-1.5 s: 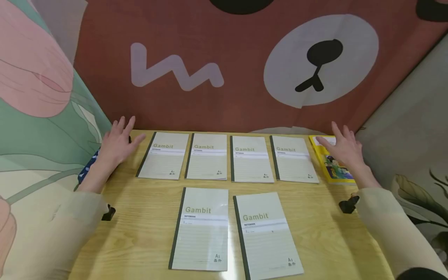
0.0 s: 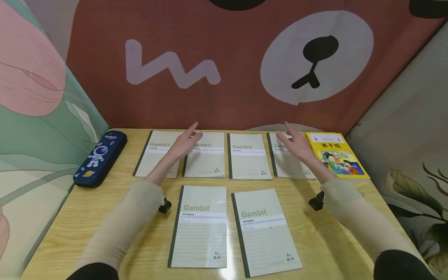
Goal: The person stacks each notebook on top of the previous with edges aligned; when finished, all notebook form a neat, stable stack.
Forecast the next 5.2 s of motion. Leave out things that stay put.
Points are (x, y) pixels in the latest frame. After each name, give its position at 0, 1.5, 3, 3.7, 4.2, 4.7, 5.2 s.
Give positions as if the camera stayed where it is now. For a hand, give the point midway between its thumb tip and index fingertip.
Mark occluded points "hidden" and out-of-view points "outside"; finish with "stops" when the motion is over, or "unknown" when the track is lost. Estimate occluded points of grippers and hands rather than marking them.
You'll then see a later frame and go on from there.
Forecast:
pale Gambit notebook: (249, 156) (250, 155) (221, 143) (206, 148) (205, 151) stops
left hand: (201, 126) (232, 140) (203, 140) (187, 145) (187, 146) stops
right hand: (284, 127) (268, 141) (242, 140) (226, 145) stops

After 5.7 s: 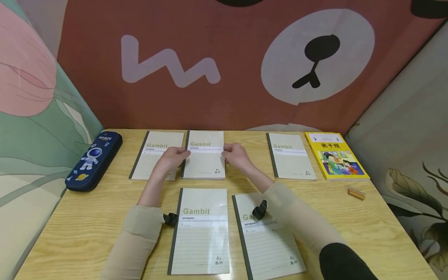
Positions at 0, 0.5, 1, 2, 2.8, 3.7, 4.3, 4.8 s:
pale Gambit notebook: (290, 156) (290, 156) (290, 156) (290, 156) (292, 155) (271, 142) (239, 134) (216, 136)
left hand: (189, 151) (189, 151) (198, 138) (267, 144) (272, 149) (253, 142) (219, 135) (195, 135)
right hand: (223, 153) (225, 149) (241, 142) (306, 145) (310, 151) (292, 141) (263, 132) (243, 134)

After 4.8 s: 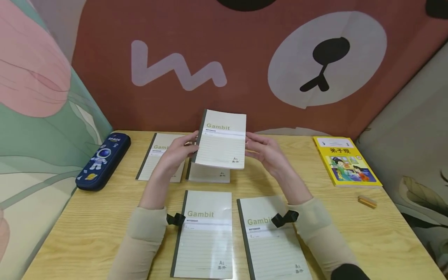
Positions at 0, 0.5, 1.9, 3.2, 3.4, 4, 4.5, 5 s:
pale Gambit notebook: (221, 138) (215, 142) (209, 155) stops
left hand: (201, 138) (196, 141) (192, 155) (191, 153) stops
right hand: (248, 137) (241, 142) (235, 155) stops

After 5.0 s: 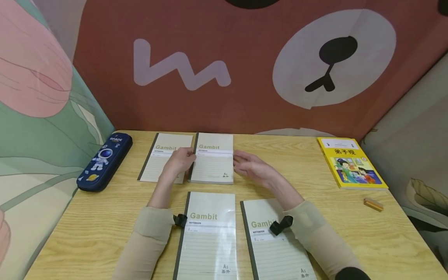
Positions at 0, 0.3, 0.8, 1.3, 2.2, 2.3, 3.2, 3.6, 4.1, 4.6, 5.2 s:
pale Gambit notebook: (276, 241) (276, 241) (276, 241) (276, 241) (276, 241) (276, 241) (271, 212) (262, 197) (244, 169) (232, 148) (217, 141)
left hand: (196, 151) (202, 144) (224, 150) (235, 175) (250, 202) (250, 202) (246, 191) (238, 176) (221, 150) (208, 136) (194, 133)
right hand: (237, 159) (244, 156) (261, 162) (282, 175) (291, 202) (292, 202) (291, 190) (284, 178) (269, 154) (258, 137) (242, 135)

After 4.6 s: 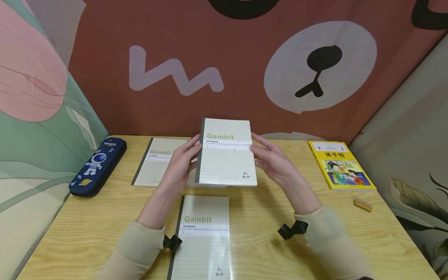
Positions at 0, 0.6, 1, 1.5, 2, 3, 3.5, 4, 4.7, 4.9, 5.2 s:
pale Gambit notebook: (226, 151) (211, 144) (207, 147) (206, 151) (206, 153) (207, 157) stops
left hand: (201, 139) (189, 136) (187, 139) (186, 143) (186, 146) (187, 151) (187, 152) (188, 154) stops
right hand: (251, 139) (235, 138) (231, 143) (230, 148) (230, 151) (230, 155) stops

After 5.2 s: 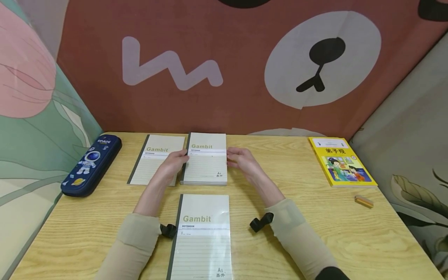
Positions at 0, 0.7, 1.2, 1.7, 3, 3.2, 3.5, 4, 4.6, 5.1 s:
pale Gambit notebook: (201, 236) (201, 236) (201, 236) (201, 236) (201, 236) (201, 236) (201, 236) (201, 237) (200, 228) (201, 198)
right hand: (230, 152) (229, 152) (234, 151) (238, 160) (231, 208) (231, 209) (232, 209) (231, 208) (231, 205) (233, 179)

